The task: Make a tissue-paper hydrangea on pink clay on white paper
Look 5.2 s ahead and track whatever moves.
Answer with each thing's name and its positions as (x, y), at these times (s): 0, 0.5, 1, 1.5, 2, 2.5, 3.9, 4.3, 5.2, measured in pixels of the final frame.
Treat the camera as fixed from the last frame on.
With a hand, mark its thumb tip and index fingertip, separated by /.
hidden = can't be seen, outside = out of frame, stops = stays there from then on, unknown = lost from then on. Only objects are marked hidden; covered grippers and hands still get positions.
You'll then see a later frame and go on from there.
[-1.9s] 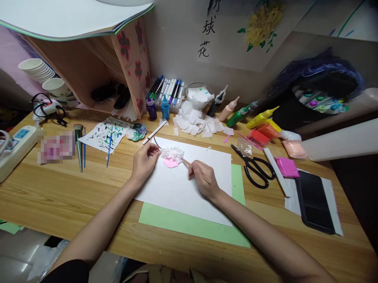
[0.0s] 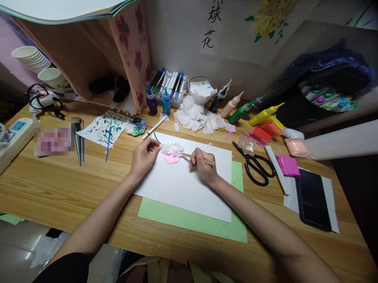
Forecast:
wooden clay sculpting tool: (196, 160) (189, 138) (208, 162) (210, 155) (205, 162) (179, 162) (178, 158) stops
small white tissue paper square: hidden hidden hidden (174, 126) (159, 154) (164, 159) (168, 153) hidden hidden
left hand: (160, 147)/(160, 146) (160, 147)/(160, 146) (164, 133)/(165, 134) (175, 125)/(172, 126) (160, 152)/(155, 147) (162, 160)/(160, 153) (163, 152)/(162, 147) stops
right hand: (196, 149)/(194, 165) (184, 127)/(187, 145) (212, 150)/(206, 168) (214, 143)/(209, 161) (204, 153)/(200, 169) (180, 159)/(181, 171) (173, 148)/(177, 165) (173, 151)/(177, 167) (174, 146)/(178, 165)

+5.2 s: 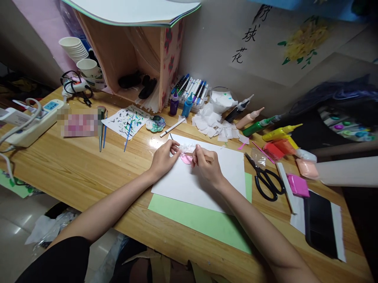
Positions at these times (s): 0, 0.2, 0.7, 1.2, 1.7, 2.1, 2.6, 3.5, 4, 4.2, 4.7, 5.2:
wooden clay sculpting tool: (198, 156) (198, 156) (196, 144) (206, 163) (221, 166) (222, 166) (215, 171) (197, 163) (196, 156) (197, 146) (199, 160) (196, 157)
small white tissue paper square: hidden hidden hidden hidden (182, 120) (186, 123) (186, 157) (186, 156) hidden hidden hidden hidden
left hand: (179, 151)/(179, 146) (179, 151)/(179, 147) (180, 151)/(179, 147) (180, 150)/(179, 146) (180, 117)/(178, 117) (184, 123)/(181, 126) (183, 156)/(182, 157) (182, 153)/(182, 155) (177, 149)/(178, 152) (177, 152)/(178, 151) stops
right hand: (196, 146)/(195, 165) (195, 146)/(194, 164) (195, 132)/(193, 149) (208, 156)/(202, 173) (228, 154)/(220, 169) (228, 156)/(218, 171) (217, 162)/(208, 178) (196, 159)/(196, 173) (193, 148)/(195, 165) (194, 133)/(194, 152) (200, 153)/(198, 170) (196, 150)/(196, 167)

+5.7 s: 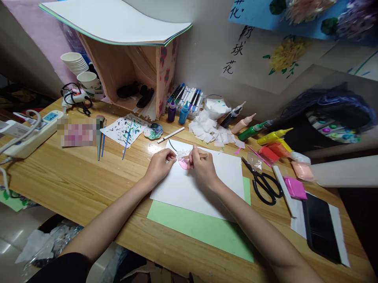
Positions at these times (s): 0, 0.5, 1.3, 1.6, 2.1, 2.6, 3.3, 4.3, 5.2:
wooden clay sculpting tool: (194, 157) (202, 159) (236, 167) (236, 167) (236, 168) (220, 175) (200, 170) (211, 162) (223, 161)
small white tissue paper square: hidden hidden hidden hidden (191, 122) (187, 162) hidden hidden hidden
left hand: (175, 159)/(176, 158) (175, 159)/(176, 158) (196, 162)/(198, 151) (195, 130)/(195, 129) (189, 120)/(190, 121) (182, 160)/(183, 162) (175, 152)/(176, 155) (175, 153)/(176, 155) (199, 129)/(196, 131)
right hand: (192, 145)/(191, 163) (198, 148)/(197, 166) (242, 157)/(235, 172) (243, 157)/(234, 172) (242, 158)/(234, 173) (221, 167)/(214, 183) (198, 165)/(198, 176) (209, 152)/(205, 169) (231, 152)/(222, 166)

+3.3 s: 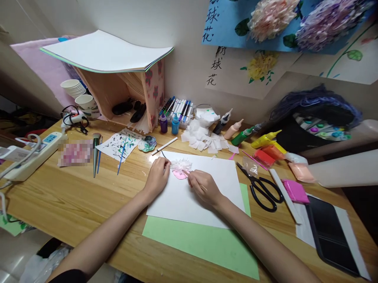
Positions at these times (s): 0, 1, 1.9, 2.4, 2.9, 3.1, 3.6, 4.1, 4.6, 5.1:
wooden clay sculpting tool: (193, 181) (202, 172) (216, 169) (208, 181) (192, 181) (191, 178) (186, 156) (215, 179) (220, 175) (221, 175)
small white tissue paper square: hidden hidden (189, 142) (179, 174) (181, 171) hidden hidden hidden hidden hidden
left hand: (169, 164)/(171, 166) (170, 165)/(171, 166) (190, 139)/(188, 141) (176, 172)/(175, 174) (175, 167)/(175, 168) (168, 162)/(171, 165) (167, 164)/(171, 166) (169, 155)/(172, 158) (182, 136)/(181, 138) (183, 135)/(180, 139)
right hand: (190, 175)/(192, 187) (199, 162)/(198, 179) (223, 159)/(216, 174) (208, 172)/(203, 189) (190, 177)/(190, 189) (188, 174)/(189, 188) (183, 147)/(184, 161) (216, 169)/(211, 185) (225, 165)/(219, 180) (226, 164)/(219, 180)

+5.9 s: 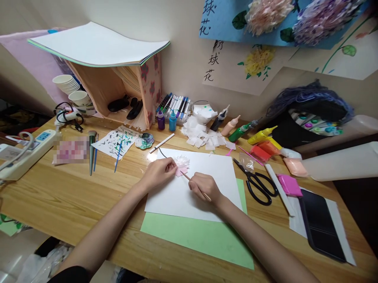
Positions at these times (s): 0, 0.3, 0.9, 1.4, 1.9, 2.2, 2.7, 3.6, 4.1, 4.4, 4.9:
wooden clay sculpting tool: (195, 186) (190, 179) (186, 156) (210, 175) (194, 176) (192, 172) (190, 157) (191, 174) (190, 158) (186, 154) (224, 174)
left hand: (175, 169)/(174, 170) (174, 167)/(172, 169) (167, 161)/(168, 161) (167, 161)/(168, 162) (167, 161)/(167, 161) (167, 161)/(168, 162) (167, 161)/(168, 162) (167, 161)/(168, 162) (167, 161)/(168, 162) (167, 161)/(168, 162) (180, 148)/(180, 148)
right hand: (190, 182)/(193, 193) (186, 177)/(188, 188) (182, 144)/(184, 161) (210, 165)/(206, 182) (194, 171)/(195, 185) (189, 169)/(192, 182) (185, 148)/(188, 166) (191, 169)/(194, 183) (186, 148)/(188, 163) (183, 145)/(186, 159) (230, 163)/(225, 178)

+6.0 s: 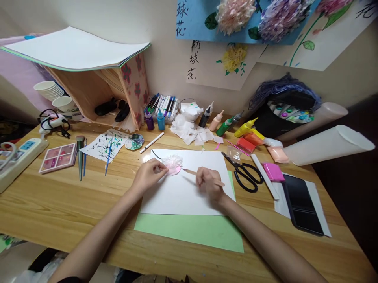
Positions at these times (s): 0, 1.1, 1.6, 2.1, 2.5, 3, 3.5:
wooden clay sculpting tool: (203, 177) (179, 169) (174, 153) (196, 171) (206, 163) stops
left hand: (167, 170)/(165, 172) (160, 161)/(160, 166) (159, 162)/(160, 167) (159, 160)/(160, 165) (177, 135)/(172, 134) (175, 133)/(174, 136) (169, 134)/(168, 136)
right hand: (204, 168)/(200, 184) (177, 162)/(180, 177) (169, 141)/(172, 155) (196, 162)/(193, 178) (210, 153)/(205, 168) stops

